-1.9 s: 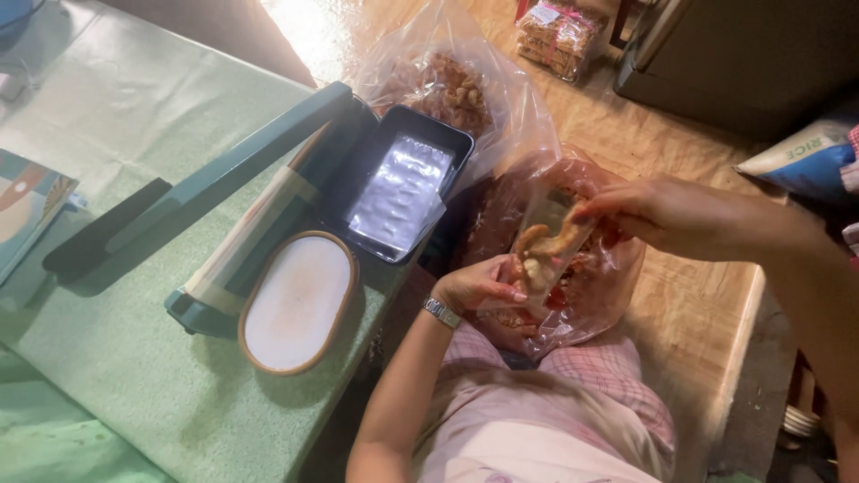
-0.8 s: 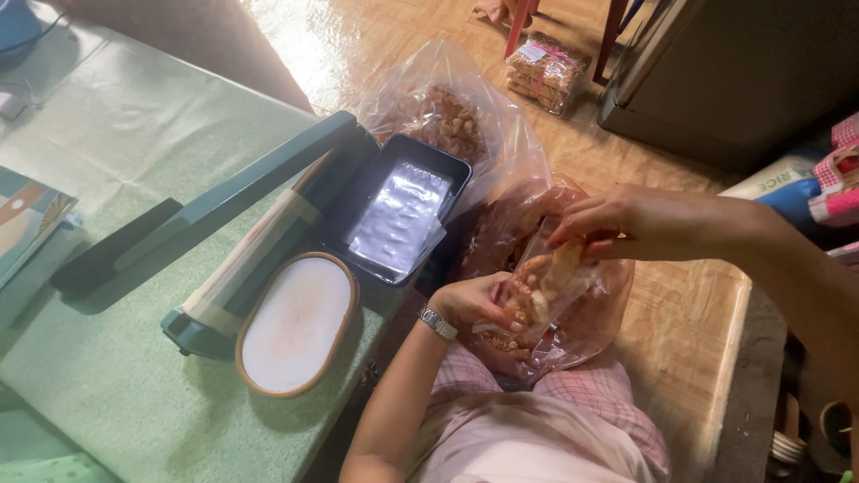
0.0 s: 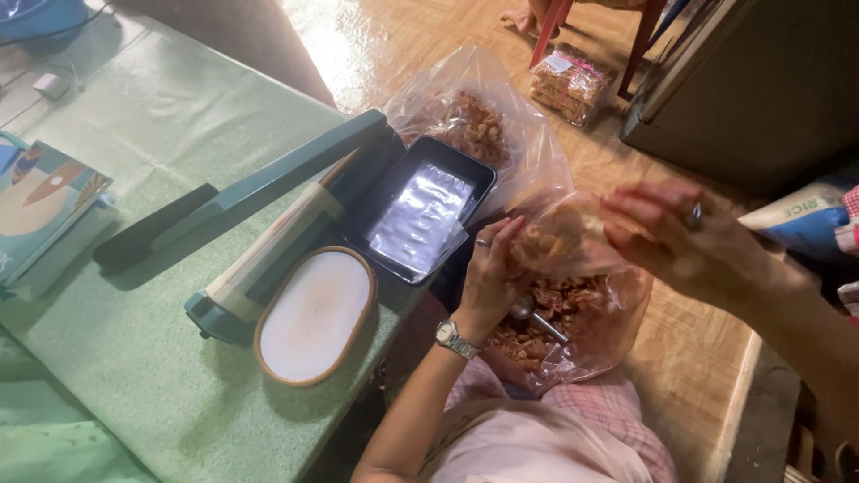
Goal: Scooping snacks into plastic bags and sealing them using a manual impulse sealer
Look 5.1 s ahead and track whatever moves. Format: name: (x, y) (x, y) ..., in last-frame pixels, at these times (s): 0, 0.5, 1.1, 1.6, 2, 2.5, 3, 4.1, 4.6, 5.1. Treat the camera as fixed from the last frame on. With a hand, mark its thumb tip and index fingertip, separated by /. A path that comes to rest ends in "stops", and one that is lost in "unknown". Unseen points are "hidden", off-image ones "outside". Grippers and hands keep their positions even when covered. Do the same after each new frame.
small clear plastic snack bag: (561, 239) (553, 240) (428, 257) (267, 290) (259, 282) (243, 292) (256, 323) (282, 285) (310, 284) (289, 290)
teal impulse sealer with lever arm: (248, 188) (248, 188) (248, 188) (248, 188) (248, 188) (248, 188) (248, 188) (248, 188) (248, 188) (292, 202)
left hand: (538, 270)/(522, 220) (539, 247)/(523, 210) (426, 273)/(417, 218) (270, 307)/(248, 265) (261, 318)/(244, 282) (255, 288)/(248, 271) (229, 314)/(221, 326) (247, 253)/(225, 234) (225, 260)/(241, 241) (162, 240)/(193, 226)
right hand: (613, 243)/(607, 227) (598, 255)/(580, 242) (478, 314)/(444, 175) (320, 316)/(298, 224) (325, 272)/(304, 255) (279, 274)/(273, 263) (311, 266)/(304, 267) (319, 228)/(306, 226) (120, 194)/(103, 185) (169, 265)/(158, 224)

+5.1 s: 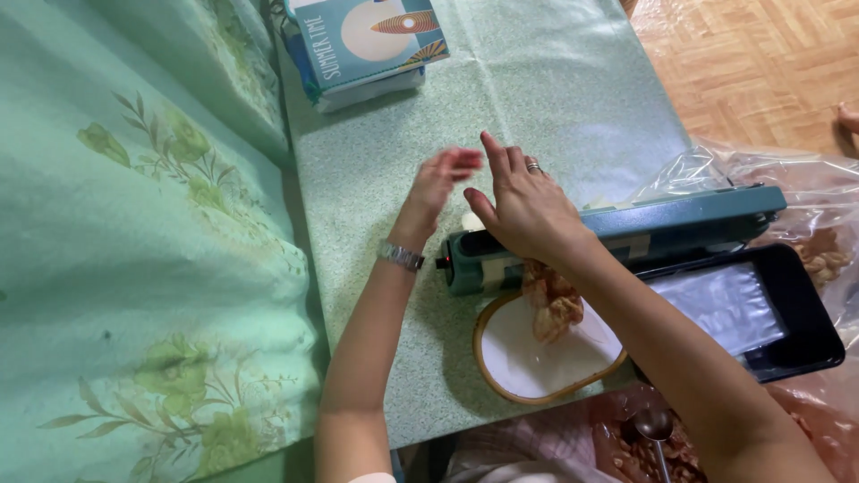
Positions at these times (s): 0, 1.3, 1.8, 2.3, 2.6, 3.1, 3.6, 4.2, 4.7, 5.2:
small clear plastic snack bag: (552, 301) (558, 300) (557, 306) (756, 443) (821, 468) outside hidden hidden hidden hidden
metal scoop: (654, 427) (654, 427) (654, 427) (654, 427) (654, 427) (654, 427) (654, 427) (652, 417) (675, 443) (654, 412)
teal impulse sealer with lever arm: (624, 224) (642, 227) (646, 225) (645, 212) stops
left hand: (459, 150)/(486, 151) (562, 179)/(511, 151) (594, 170)/(531, 172) outside/(687, 348) outside/(814, 416) (739, 382)/(767, 360) (659, 329)/(665, 325) (650, 319)/(642, 325) (660, 322)/(660, 328) (647, 326)/(647, 335)
right hand: (471, 194)/(484, 143) (556, 295)/(547, 252) (553, 306)/(551, 259) (702, 462)/(750, 435) (753, 482)/(808, 474) outside (721, 439)/(740, 428) (640, 447)/(655, 434) (685, 466)/(689, 468) (646, 416)/(640, 425)

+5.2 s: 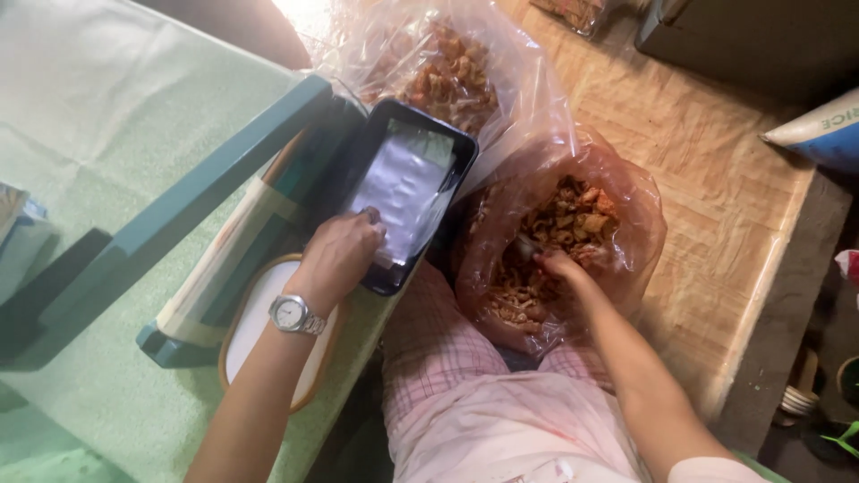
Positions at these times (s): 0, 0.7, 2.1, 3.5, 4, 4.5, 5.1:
small clear plastic snack bag: (400, 190) (397, 195) (365, 190) (490, 284) (536, 278) (528, 276) (519, 276)
metal scoop: (530, 250) (543, 235) (546, 240) (565, 257) (574, 276) (567, 285) (562, 285)
left hand: (366, 238)/(374, 244) (370, 246)/(377, 245) (361, 225)/(368, 218) (488, 284)/(491, 278) (499, 314)/(503, 301) (532, 301)/(522, 281) (528, 275)/(530, 263)
right hand: (532, 255)/(537, 264) (541, 240)/(543, 246) (536, 249)/(545, 248) (583, 291)/(588, 274) (592, 304)/(594, 287) (593, 320)/(597, 297) (595, 325)/(596, 302)

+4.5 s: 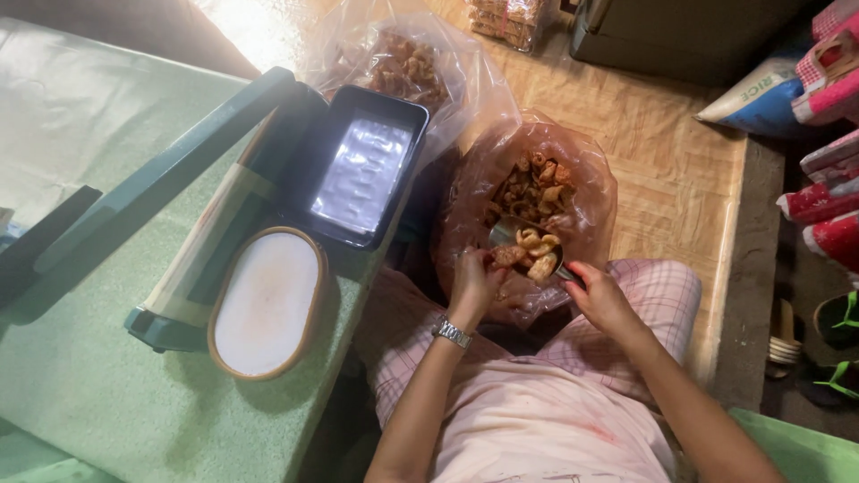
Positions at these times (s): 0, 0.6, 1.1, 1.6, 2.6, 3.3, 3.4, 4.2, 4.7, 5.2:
small clear plastic snack bag: (497, 248) (485, 241) (470, 253) (457, 243) (478, 265) (449, 257) (449, 257) (469, 233) (466, 209) (514, 233)
metal scoop: (534, 252) (531, 251) (529, 253) (547, 244) (514, 234) (526, 236) (524, 245) (537, 250) (549, 225) (562, 208)
left hand: (504, 271)/(492, 255) (492, 239)/(493, 228) (459, 248)/(437, 221) (465, 262)/(459, 250) (454, 268)/(453, 266) (457, 276)/(447, 271) (458, 269)/(452, 265) (490, 244)/(492, 244) (507, 230)/(510, 227) (518, 232)/(515, 228)
right hand: (565, 283)/(564, 262) (567, 287)/(564, 266) (572, 287)/(570, 267) (580, 281)/(577, 263) (548, 284)/(546, 257) (568, 278)/(565, 260) (568, 285)/(564, 267) (598, 273)/(585, 251) (594, 256)/(585, 245) (588, 236)/(600, 234)

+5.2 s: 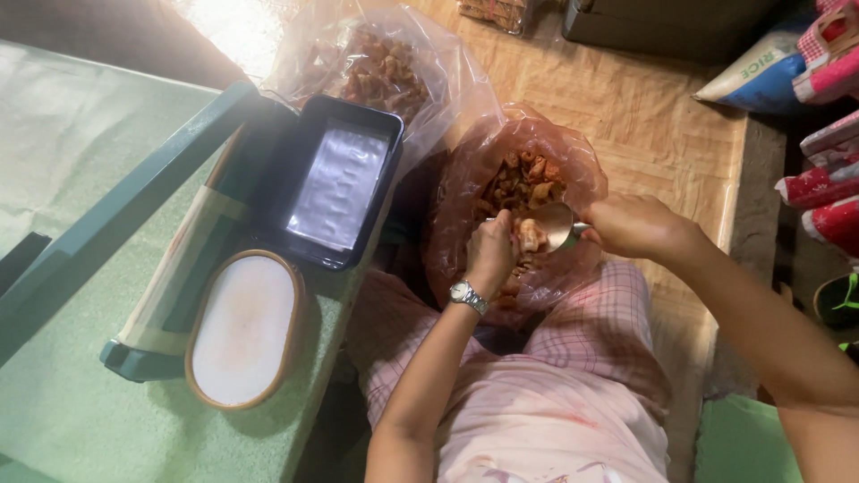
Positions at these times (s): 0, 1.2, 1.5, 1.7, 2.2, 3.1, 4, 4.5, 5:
small clear plastic snack bag: (507, 239) (490, 243) (488, 245) (497, 264) (488, 243) (216, 299) (150, 335) (166, 345) (215, 353)
metal scoop: (552, 228) (493, 264) stops
left hand: (511, 238)/(508, 234) (477, 227)/(475, 222) (476, 221)/(472, 207) (473, 282)/(510, 242) (502, 295)/(494, 233) (228, 389)/(167, 307) (115, 361)/(90, 329) (111, 341)/(124, 338) (132, 340)/(123, 370)
right hand: (582, 244)/(594, 241) (531, 238)/(541, 204) (508, 251)/(510, 248) (492, 238)/(497, 237) (515, 243)/(513, 217) (277, 346)/(220, 245) (179, 296)/(154, 282) (151, 313)/(147, 312) (180, 285)/(191, 286)

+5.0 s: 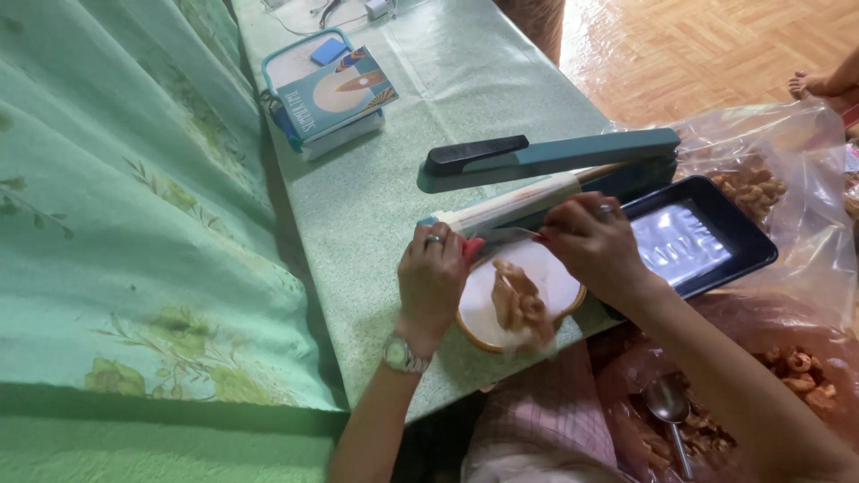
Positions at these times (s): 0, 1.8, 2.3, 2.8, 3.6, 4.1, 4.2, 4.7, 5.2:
small clear plastic snack bag: (518, 293) (507, 254) (507, 254) (506, 254) (504, 255) (578, 295) (611, 313) (714, 366) outside
teal impulse sealer with lever arm: (549, 157) (553, 181) (555, 176) (556, 178) (553, 180) (565, 164) stops
left hand: (484, 237)/(455, 249) (424, 158)/(441, 165) (449, 140)/(406, 120) (470, 145)/(434, 135) (482, 140)/(464, 174) (539, 153)/(518, 94) (555, 272)/(519, 209) (703, 373)/(701, 341) (709, 369)/(694, 315)
right hand: (538, 230)/(543, 237) (428, 166)/(431, 143) (449, 149)/(439, 138) (513, 250)/(501, 217) (500, 245)/(492, 216) (581, 338)/(604, 286) (612, 359)/(647, 308) (710, 411)/(738, 383) (836, 396)/outside

